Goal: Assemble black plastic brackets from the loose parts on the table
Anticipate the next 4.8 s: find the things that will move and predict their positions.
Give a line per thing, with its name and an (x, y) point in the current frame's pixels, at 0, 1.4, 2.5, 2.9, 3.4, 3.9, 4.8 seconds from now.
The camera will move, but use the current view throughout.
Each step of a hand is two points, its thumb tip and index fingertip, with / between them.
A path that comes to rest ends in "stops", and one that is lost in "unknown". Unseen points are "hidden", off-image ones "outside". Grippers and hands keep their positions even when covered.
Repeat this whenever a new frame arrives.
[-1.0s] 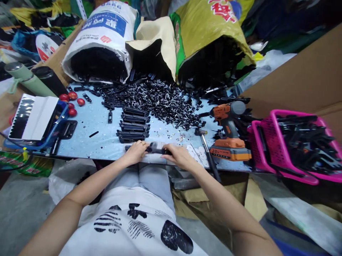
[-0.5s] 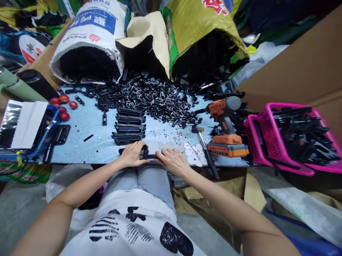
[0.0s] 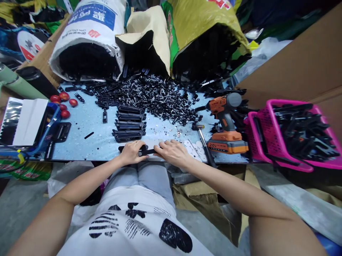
black hinged plastic bracket: (148, 151) (146, 151) (148, 153) (150, 153) (152, 152) (147, 156) (140, 152)
left hand: (149, 156)/(146, 146) (127, 143)/(124, 145) (140, 161)/(143, 153) (141, 162)/(145, 153) (153, 158)/(151, 147) (140, 151)/(136, 154) (134, 146)/(126, 150)
right hand: (155, 153)/(158, 150) (169, 126)/(167, 124) (157, 159)/(155, 147) (159, 158)/(154, 148) (158, 157)/(154, 149) (155, 164)/(164, 157) (137, 159)/(140, 148)

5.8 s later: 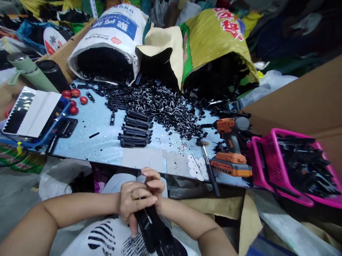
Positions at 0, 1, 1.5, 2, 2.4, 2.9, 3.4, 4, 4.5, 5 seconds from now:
orange cordless drill: (231, 144) (230, 140) (226, 142) (230, 142) (229, 140) (231, 141) (229, 143) (223, 128) (178, 115) (135, 102)
right hand: (125, 189)/(128, 182) (216, 131)/(221, 134) (214, 133)/(219, 132) (214, 133)/(220, 132) (214, 132)/(219, 132) (215, 133)/(220, 134) (215, 133)/(221, 133) (202, 129)/(208, 126) unknown

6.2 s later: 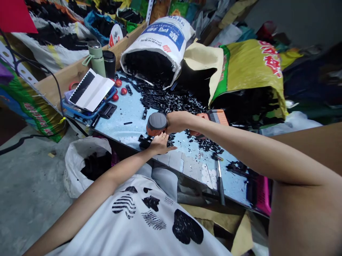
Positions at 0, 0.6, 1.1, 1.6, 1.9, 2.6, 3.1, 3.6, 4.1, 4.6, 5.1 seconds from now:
orange cordless drill: (174, 124) (181, 125) (206, 114) (204, 120) (202, 123) (204, 138) (198, 145) (259, 168) (255, 165) stops
left hand: (176, 148)/(169, 132) (174, 145)/(167, 132) (168, 126)/(170, 120) (168, 125)/(170, 119) (168, 136)/(166, 127) (162, 154)/(166, 140) (160, 153)/(162, 139) (164, 152)/(166, 141) (168, 151)/(165, 149) stops
right hand: (166, 132)/(168, 129) (173, 132)/(172, 129) (196, 118)/(195, 117) (192, 127)/(194, 125) (192, 129)/(193, 126) (192, 144)/(195, 142) (186, 151)/(188, 149) (240, 157)/(244, 153) (243, 155)/(249, 157) (258, 156)/(272, 161) (193, 139)/(192, 138)

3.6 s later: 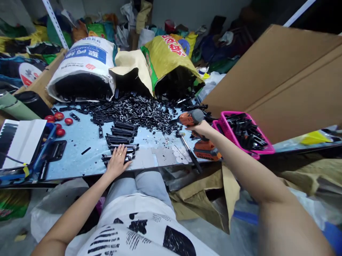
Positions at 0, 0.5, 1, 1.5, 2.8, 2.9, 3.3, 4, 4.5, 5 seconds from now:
left hand: (131, 160)/(128, 149) (132, 158)/(131, 157) (135, 157)/(131, 156) (134, 156)/(132, 157) (109, 158)/(107, 161) (109, 158)/(108, 160) (111, 155)/(106, 154) (115, 154)/(114, 152) (125, 166)/(125, 166) (121, 163)/(121, 164)
right hand: (185, 130)/(187, 125) (191, 125)/(196, 124) (198, 121)/(208, 120) (146, 136)/(146, 134) (128, 160)/(131, 157) (127, 161)/(131, 157) (127, 158)/(132, 157) (127, 128)/(126, 127) (128, 127)/(126, 125) (124, 142)/(121, 140)

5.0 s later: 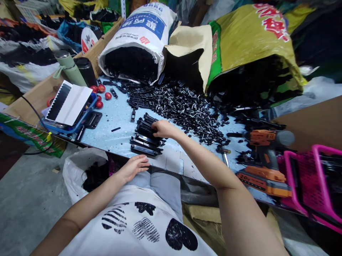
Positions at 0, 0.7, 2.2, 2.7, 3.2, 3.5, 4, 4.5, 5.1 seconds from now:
batch of black plastic brackets: (148, 137) (149, 136) (150, 139) (118, 164) (88, 184) (88, 177) hidden hidden hidden
purple plastic basket: (113, 167) (113, 167) (113, 167) (113, 167) (113, 167) (96, 189) (100, 185) (88, 187) (101, 195)
left hand: (147, 156)/(146, 156) (146, 157)/(146, 157) (144, 142)/(146, 144) (104, 162)/(111, 158) unknown
right hand: (155, 135)/(152, 131) (152, 121)/(155, 118) (149, 132)/(149, 131) (117, 166)/(114, 151) (92, 191)/(95, 181) (102, 186)/(104, 181) (110, 176)/(112, 170) (110, 171)/(109, 173) (108, 175)/(108, 172)

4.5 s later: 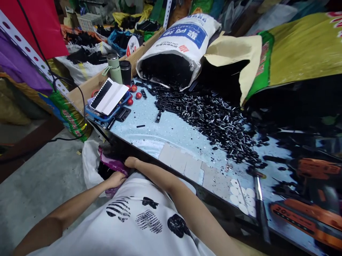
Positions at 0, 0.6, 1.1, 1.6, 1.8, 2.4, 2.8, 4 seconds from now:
purple plastic basket: (112, 169) (125, 178) hidden hidden hidden hidden hidden hidden
white woven sack: (99, 165) (99, 165) (108, 166) (118, 167) stops
handful of small black plastic clips: hidden hidden hidden hidden (147, 88) (148, 89) (159, 97) (158, 112)
left hand: (127, 179)/(123, 182) (122, 185)/(122, 183) unknown

